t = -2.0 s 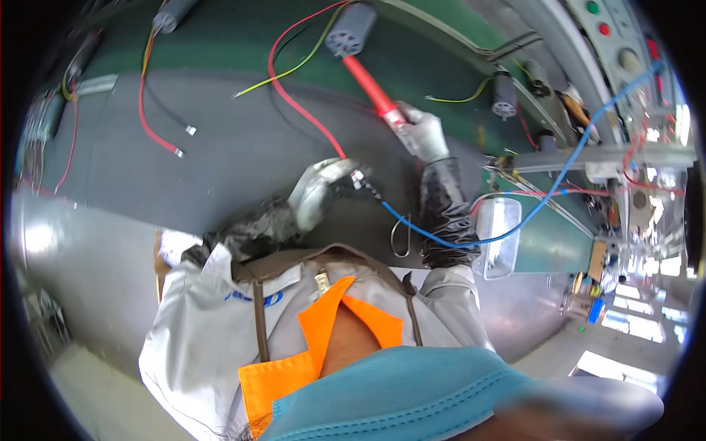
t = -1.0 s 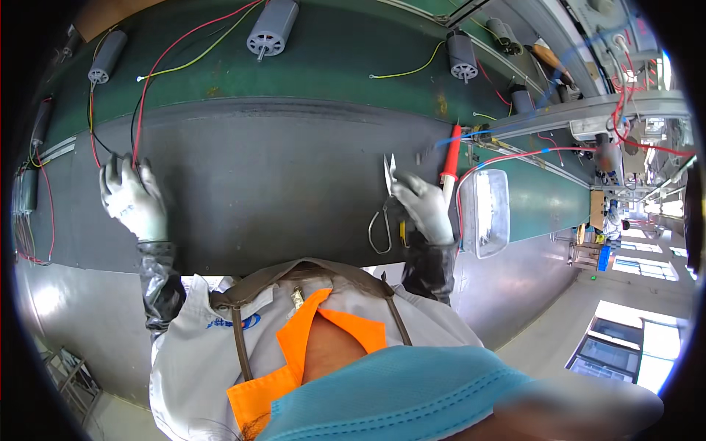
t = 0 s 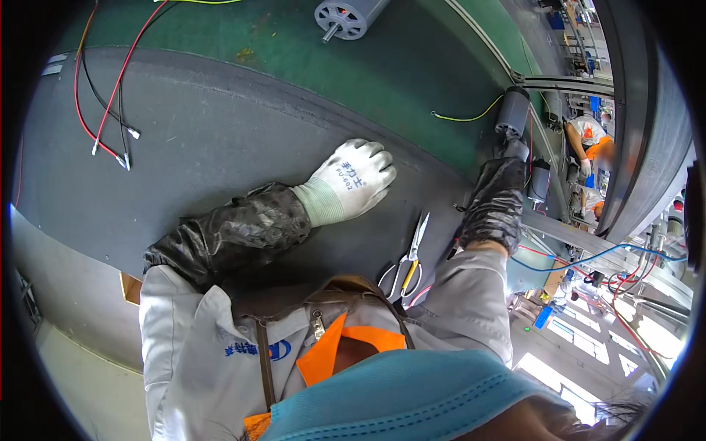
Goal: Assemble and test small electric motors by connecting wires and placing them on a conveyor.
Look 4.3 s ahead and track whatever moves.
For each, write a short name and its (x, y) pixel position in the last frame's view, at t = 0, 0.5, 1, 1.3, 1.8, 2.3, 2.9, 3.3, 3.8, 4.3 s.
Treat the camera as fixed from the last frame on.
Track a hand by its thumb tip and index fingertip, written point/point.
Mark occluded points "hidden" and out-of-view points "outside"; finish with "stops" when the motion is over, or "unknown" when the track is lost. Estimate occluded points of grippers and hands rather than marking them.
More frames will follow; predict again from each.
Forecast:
gray motor with wires: (512, 112) (504, 110) (511, 146) (499, 158) (366, 275) (319, 299) (317, 238) (319, 239) (302, 242) (306, 246)
left hand: (379, 190)/(389, 172) (377, 188)/(385, 174) (374, 184)/(386, 171) (385, 176)/(395, 163) (392, 141)/(394, 119) (315, 178)/(324, 154) (339, 184)/(288, 192) (321, 181)/(298, 171) (312, 201)/(289, 191) (320, 208)/(294, 196)
right hand: (505, 131)/(518, 133) (479, 108)/(502, 125) (461, 127)/(470, 127) (453, 127)/(459, 126) (316, 252)/(356, 220) (338, 197)/(340, 169) (250, 328)/(235, 325) (446, 303)/(440, 291) (468, 239)/(473, 235) (499, 262)/(501, 257)

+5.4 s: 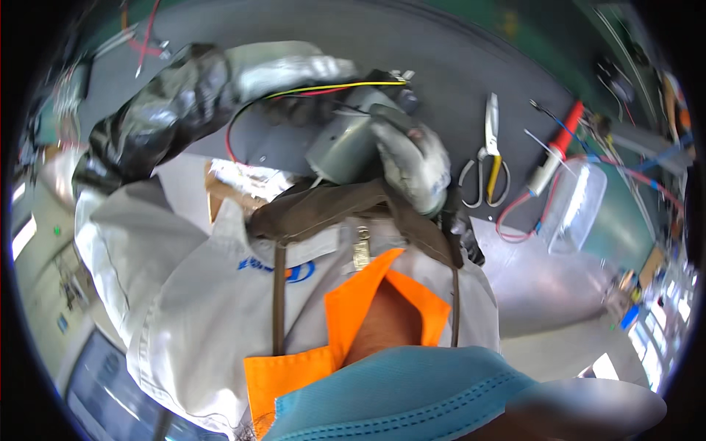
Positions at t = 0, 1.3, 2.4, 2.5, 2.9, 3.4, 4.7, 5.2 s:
scissors with yellow handle: (489, 152) (489, 152) (489, 152) (489, 152) (489, 152) hidden (484, 132) (495, 144)
gray motor with wires: (355, 137) (356, 143) (379, 146) (383, 148) (367, 148) (368, 146) (355, 164) (400, 57)
white zip tie: (359, 110) (401, 82) (436, 95) (434, 90) (410, 96) (415, 94) (290, 163) hidden
left hand: (337, 79)/(329, 97) (375, 85)/(379, 79) (396, 106)/(404, 87) (398, 113)/(405, 97) (386, 113)/(394, 100) (369, 118)/(382, 94) (322, 134)/(334, 115) (407, 60)/(399, 24)
right hand: (379, 140)/(370, 122) (412, 80)/(411, 49) (465, 90)/(460, 89) (463, 79)/(458, 80) (441, 68)/(415, 70) (446, 52)/(435, 49) (477, 152)/(497, 124) (424, 50)/(419, 44)

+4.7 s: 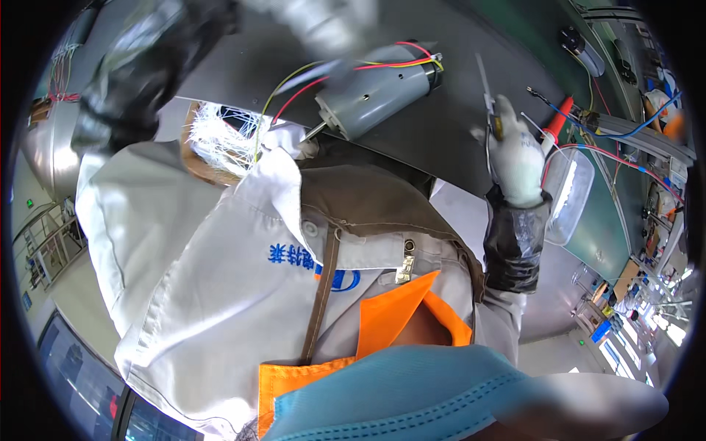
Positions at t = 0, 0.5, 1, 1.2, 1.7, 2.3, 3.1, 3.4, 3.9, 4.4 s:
red and white test probe: (556, 125) (556, 125) (556, 125) (556, 125) (556, 125) (556, 125) (556, 125) (556, 115) outside (535, 78)
blue test lead with clip: (618, 135) (618, 135) (618, 135) (574, 68) (495, 74) (547, 134) (568, 109) (578, 113) (608, 153) (630, 150)
scissors with yellow handle: (489, 110) (499, 123) stops
gray motor with wires: (377, 90) (421, 19) hidden hidden hidden hidden hidden hidden outside outside
left hand: (354, 43)/(360, 43) (422, 31)/outside (279, 27)/(299, 23) (281, 110)/(285, 125) (382, 1)/(396, 18) (413, 2)/(420, 20) (406, 27)/(414, 29) (406, 15)/(422, 33) (416, 21)/(430, 44) (404, 28)/(418, 46)
right hand: (481, 128)/(501, 104) (441, 23)/(434, 20) (570, 129)/(575, 125) (492, 99)/(490, 96) (410, 68)/(430, 35) (430, 74)/(449, 44) (446, 81)/(473, 51) (532, 134)/(558, 128) (480, 14)/outside (538, 118)/(548, 99)

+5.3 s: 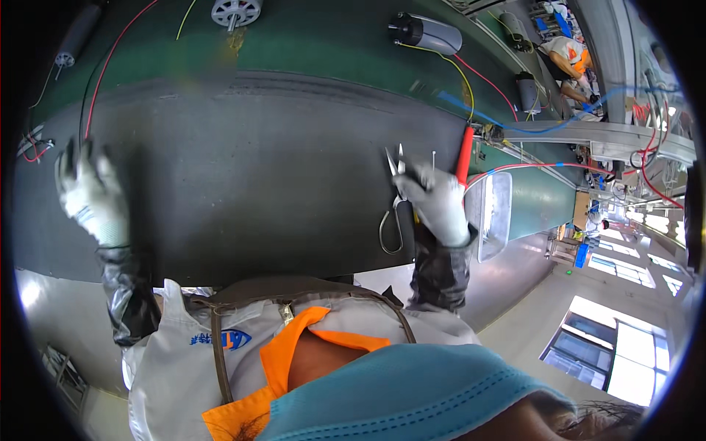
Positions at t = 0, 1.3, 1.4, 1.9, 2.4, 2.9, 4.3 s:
gray motor with wires: (236, 10) (158, 23) stops
gray motor with wires: (428, 33) (388, 13) (377, 31) (223, 186) (217, 252) (217, 220) (238, 257)
white zip tie: (434, 161) (434, 161) (434, 161) (434, 161) (434, 161) (434, 161) (233, 240)
left hand: (104, 149)/(94, 134) (286, 134)/(293, 113) (286, 123)/(291, 101) (223, 174)/(239, 168) (201, 237)/(210, 235) (190, 173)/(179, 209) (197, 217)/(201, 227)
right hand: (401, 176)/(413, 148) (425, 20)/(410, 31) (423, 39)/(399, 48) (347, 149)/(319, 180) (284, 224)/(282, 220) (170, 363)/(173, 354) (287, 248)/(284, 235)

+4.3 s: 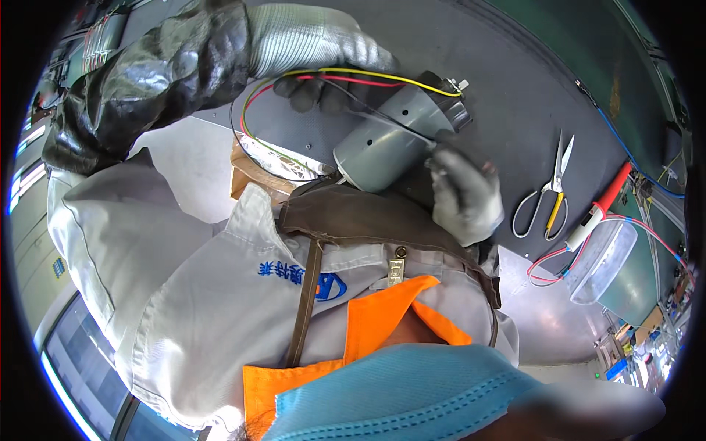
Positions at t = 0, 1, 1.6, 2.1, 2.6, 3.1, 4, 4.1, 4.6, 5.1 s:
scissors with yellow handle: (554, 187) (554, 187) (554, 187) (554, 187) (554, 187) (539, 210) (516, 187) (532, 196) (566, 199) (566, 199)
gray motor with wires: (395, 135) (400, 149) (419, 157) (416, 158) (394, 161) (418, 162) (406, 160) (406, 160) (449, 96) hidden
white zip tie: (392, 120) (470, 94) (480, 115) (506, 101) (480, 118) (533, 137) (512, 97) (377, 115) hidden hidden
left hand: (359, 81)/(355, 97) (442, 93)/(447, 89) (440, 107)/(467, 78) (452, 121)/(467, 109) (415, 137)/(454, 123) (499, 128)/(499, 121) (512, 78)/(509, 68) (366, 108)/(392, 107) (457, 108)/(474, 66) (390, 37)/(407, 36)
right hand: (440, 161)/(446, 145) (488, 107)/(493, 65) (504, 117)/(501, 109) (529, 90)/(512, 84) (508, 68)/(492, 64) (509, 239)/(540, 222) (496, 208)/(522, 183) (528, 207)/(551, 189) (496, 92)/(485, 93) (613, 172)/(622, 158)

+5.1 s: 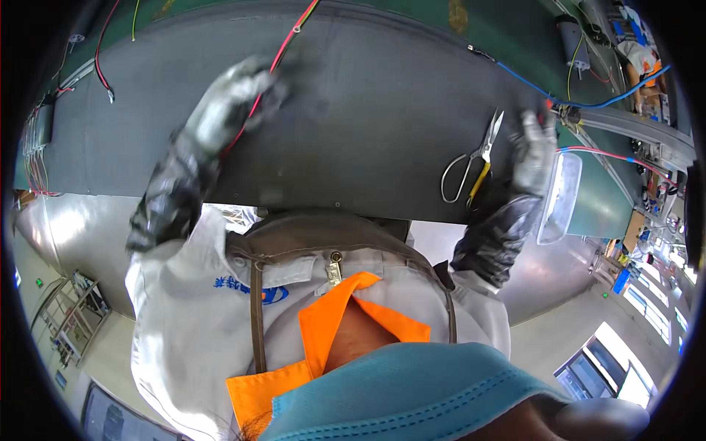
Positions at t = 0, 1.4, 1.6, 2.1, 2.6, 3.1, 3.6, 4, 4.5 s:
red and white test probe: (546, 112) (546, 112) (529, 138) (442, 22) (480, 54) (528, 133) stops
blue test lead with clip: (574, 104) (542, 209) (545, 192) (567, 225) (599, 215) (602, 268) (636, 80) stops
gray motor with wires: (571, 42) (571, 42) (571, 42) (571, 42) (571, 42) (571, 42) (571, 42) (545, 13) (480, 57)
left hand: (272, 75)/(291, 66) (365, 110)/(380, 105) (355, 89)/(376, 94) (370, 95)/(383, 107) (364, 101)/(381, 110) (311, 77)/(317, 84) (346, 80)/(364, 43) (401, 99)/(418, 72) (397, 73)/(414, 34)
right hand: (524, 110)/(531, 93) (412, 147)/(428, 100) (512, 155)/(539, 142) (476, 51)/(478, 32) (502, 93)/(508, 74) (440, 210)/(436, 171) (488, 35)/(507, 15) (541, 44)/(574, 37) (484, 99)/(477, 101)

